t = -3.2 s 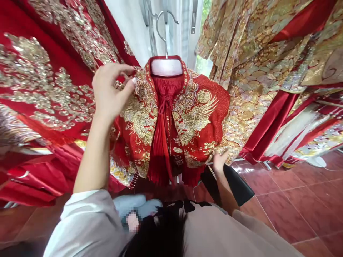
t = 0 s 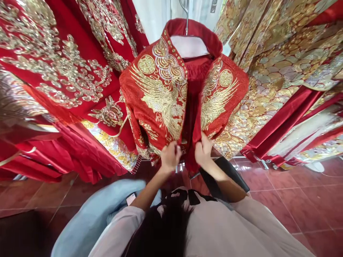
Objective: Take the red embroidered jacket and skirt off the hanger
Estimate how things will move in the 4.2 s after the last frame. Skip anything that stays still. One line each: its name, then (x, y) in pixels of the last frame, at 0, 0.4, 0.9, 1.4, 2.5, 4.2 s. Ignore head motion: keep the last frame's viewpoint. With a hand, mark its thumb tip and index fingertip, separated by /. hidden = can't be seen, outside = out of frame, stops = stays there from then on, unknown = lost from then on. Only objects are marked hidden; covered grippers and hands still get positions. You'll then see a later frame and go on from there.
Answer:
left hand: (174, 146)/(174, 143) (179, 150)/(180, 148) (160, 159)/(159, 161) (169, 159)/(167, 163) (178, 158)/(176, 158) (176, 160)/(174, 160)
right hand: (200, 141)/(198, 143) (181, 128)/(182, 128) (195, 163)/(197, 160) (190, 162)/(191, 161) (181, 161)/(185, 157) (176, 159)/(179, 165)

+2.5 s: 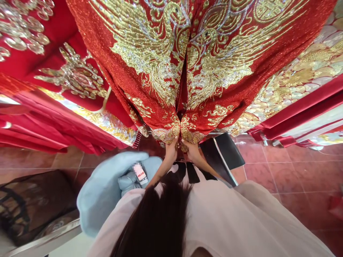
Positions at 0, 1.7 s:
right hand: (182, 141)/(186, 136) (176, 138)/(179, 144)

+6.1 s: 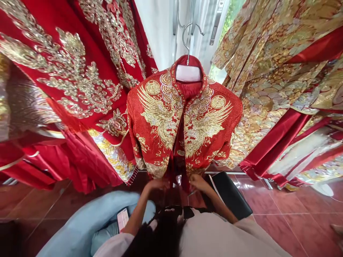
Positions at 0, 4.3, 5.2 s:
red jacket with gold embroidery: (183, 121) (219, 201) (215, 193)
red pleated embroidered skirt: (178, 157) (180, 127) (179, 126)
left hand: (178, 178)/(178, 177) (176, 119)/(174, 113) unknown
right hand: (186, 180)/(192, 178) (185, 183)/(187, 180) (191, 110)/(184, 102)

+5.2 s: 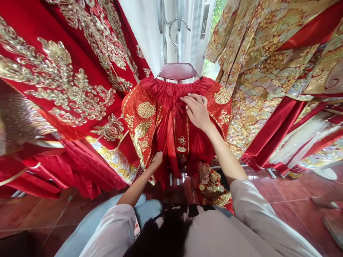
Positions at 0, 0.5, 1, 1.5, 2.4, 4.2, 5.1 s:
red pleated embroidered skirt: (177, 125) (178, 132) (179, 131) (179, 129) (178, 129) (179, 141) (178, 153)
right hand: (187, 107)/(179, 100) (182, 125)/(188, 127) (188, 150)/(185, 152) (179, 133)/(182, 139) (186, 160)/(186, 162) (232, 93)/(233, 92) (242, 87)/(232, 105)

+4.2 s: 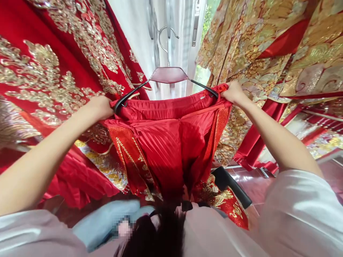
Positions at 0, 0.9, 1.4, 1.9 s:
red pleated embroidered skirt: (171, 143) (170, 155) (172, 151) (171, 142)
left hand: (119, 112)/(109, 110) (126, 127)/(123, 129) (124, 115)/(121, 114) (115, 55)/(117, 42)
right hand: (221, 96)/(221, 95) (228, 90)/(220, 107) (225, 90)/(229, 99) unknown

